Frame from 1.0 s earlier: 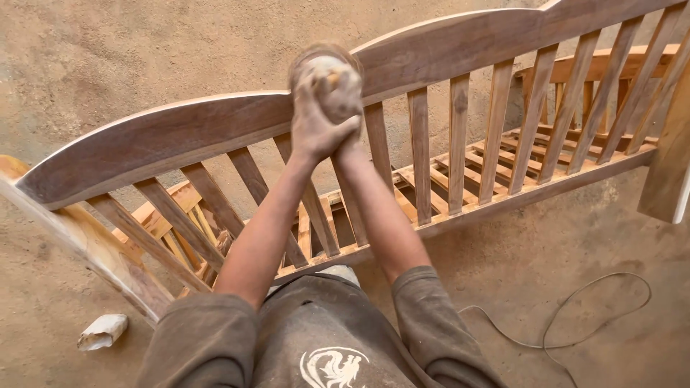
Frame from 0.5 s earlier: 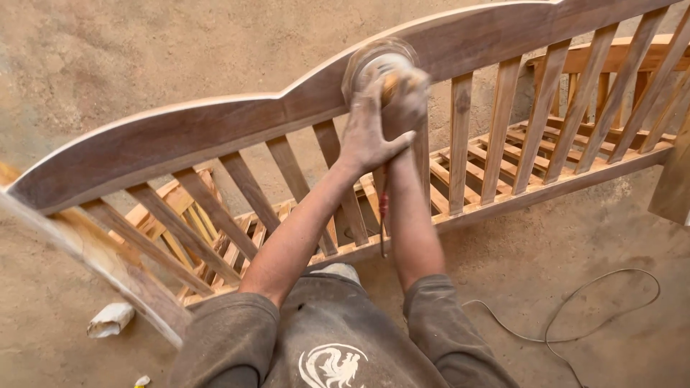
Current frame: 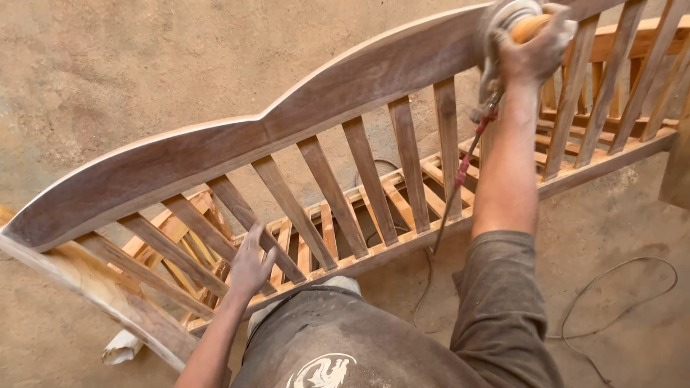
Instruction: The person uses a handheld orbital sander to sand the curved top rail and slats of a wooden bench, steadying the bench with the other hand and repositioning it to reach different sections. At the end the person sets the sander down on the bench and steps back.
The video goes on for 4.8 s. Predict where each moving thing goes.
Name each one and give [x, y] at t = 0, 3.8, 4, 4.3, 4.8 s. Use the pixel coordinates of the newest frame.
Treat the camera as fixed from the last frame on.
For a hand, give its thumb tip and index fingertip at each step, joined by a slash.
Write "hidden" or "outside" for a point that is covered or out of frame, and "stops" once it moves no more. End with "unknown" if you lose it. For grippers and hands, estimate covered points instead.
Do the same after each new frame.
orbital sander with orange grip: [514, 32] hidden [633, 16] [594, 10] [383, 64]
left hand: [279, 248]/[262, 220] [342, 201]/[360, 183] [342, 197]/[364, 182] [350, 195]/[370, 178] [365, 184]/[387, 164]

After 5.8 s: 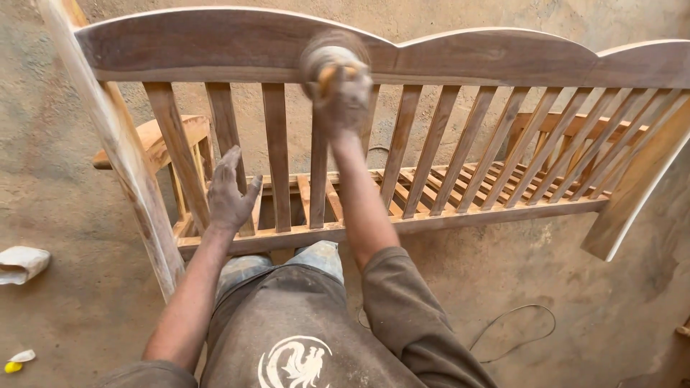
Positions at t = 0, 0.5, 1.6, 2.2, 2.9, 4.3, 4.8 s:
orbital sander with orange grip: [335, 68] [398, 96] [393, 72] [394, 79] [388, 105] [348, 69] [362, 64]
left hand: [258, 180]/[236, 152] [401, 168]/[378, 121] [422, 115]/[393, 58] [422, 120]/[392, 66] [414, 152]/[388, 99] [376, 123]/[349, 60] [386, 115]/[363, 51]
right hand: [311, 77]/[335, 63] [386, 112]/[414, 91] [423, 66]/[398, 49] [409, 106]/[387, 71] [393, 126]/[382, 102] [339, 84]/[352, 70] [344, 72]/[367, 61]

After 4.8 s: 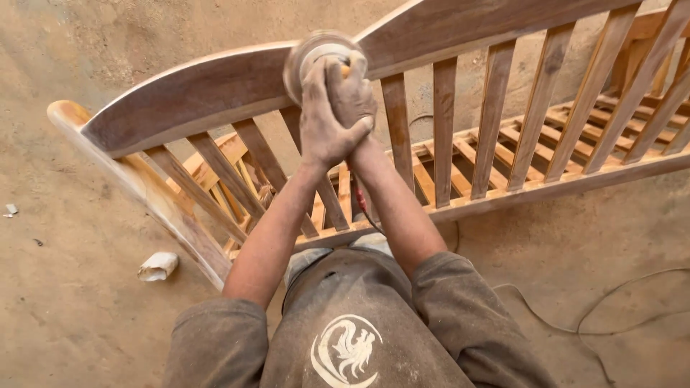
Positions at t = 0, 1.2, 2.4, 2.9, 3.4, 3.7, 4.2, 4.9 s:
orbital sander with orange grip: [327, 70] [405, 60] [349, 63] [454, 27] [224, 73] [142, 122] [434, 230] outside
left hand: [364, 120]/[318, 59] [434, 113]/[411, 41] [381, 118]/[346, 50] [489, 75]/[477, 4] [249, 123]/[178, 76] [185, 158]/[113, 130] [320, 267]/[317, 230] [339, 271]/[338, 263]
right hand: [316, 80]/[334, 62] [454, 88]/[420, 54] [409, 87]/[367, 57] [514, 52]/[469, 11] [269, 85]/[286, 87] [150, 143]/[148, 112] [448, 248]/[469, 229] outside

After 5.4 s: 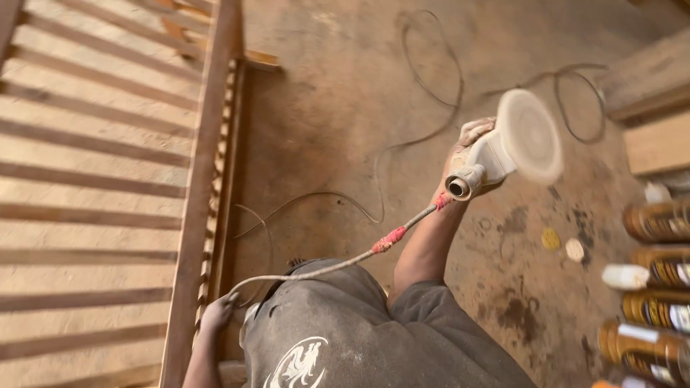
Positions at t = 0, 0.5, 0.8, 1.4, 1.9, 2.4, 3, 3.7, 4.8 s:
orbital sander with orange grip: [509, 145] [544, 276] [522, 295] [418, 209] [293, 183] [264, 186] [294, 169] [219, 139] [174, 144]
left hand: [244, 289]/[242, 290] [148, 255]/[167, 265] [143, 212]/[148, 223] [278, 225]/[288, 211] [248, 222]/[283, 216] [230, 209]/[263, 200] [269, 240]/[271, 236] [176, 118]/[172, 117] [311, 298]/[311, 309]
right hand: [517, 155]/[505, 129] [567, 283]/[566, 255] [539, 313]/[542, 286] [435, 233]/[444, 212] [318, 181]/[316, 171] [277, 189]/[291, 171] [304, 160]/[312, 156] [227, 123]/[224, 115] [191, 152]/[198, 129]

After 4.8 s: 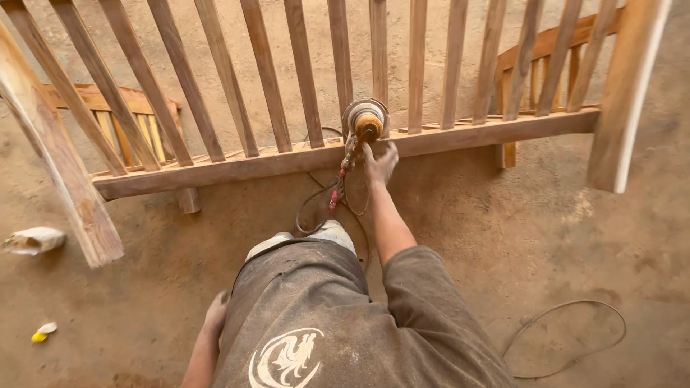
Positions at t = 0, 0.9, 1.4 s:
left hand: [240, 284]/[233, 280] [313, 276]/[300, 249] [432, 306]/[425, 281]
right hand: [361, 140]/[391, 136] [384, 354]/[381, 355] outside

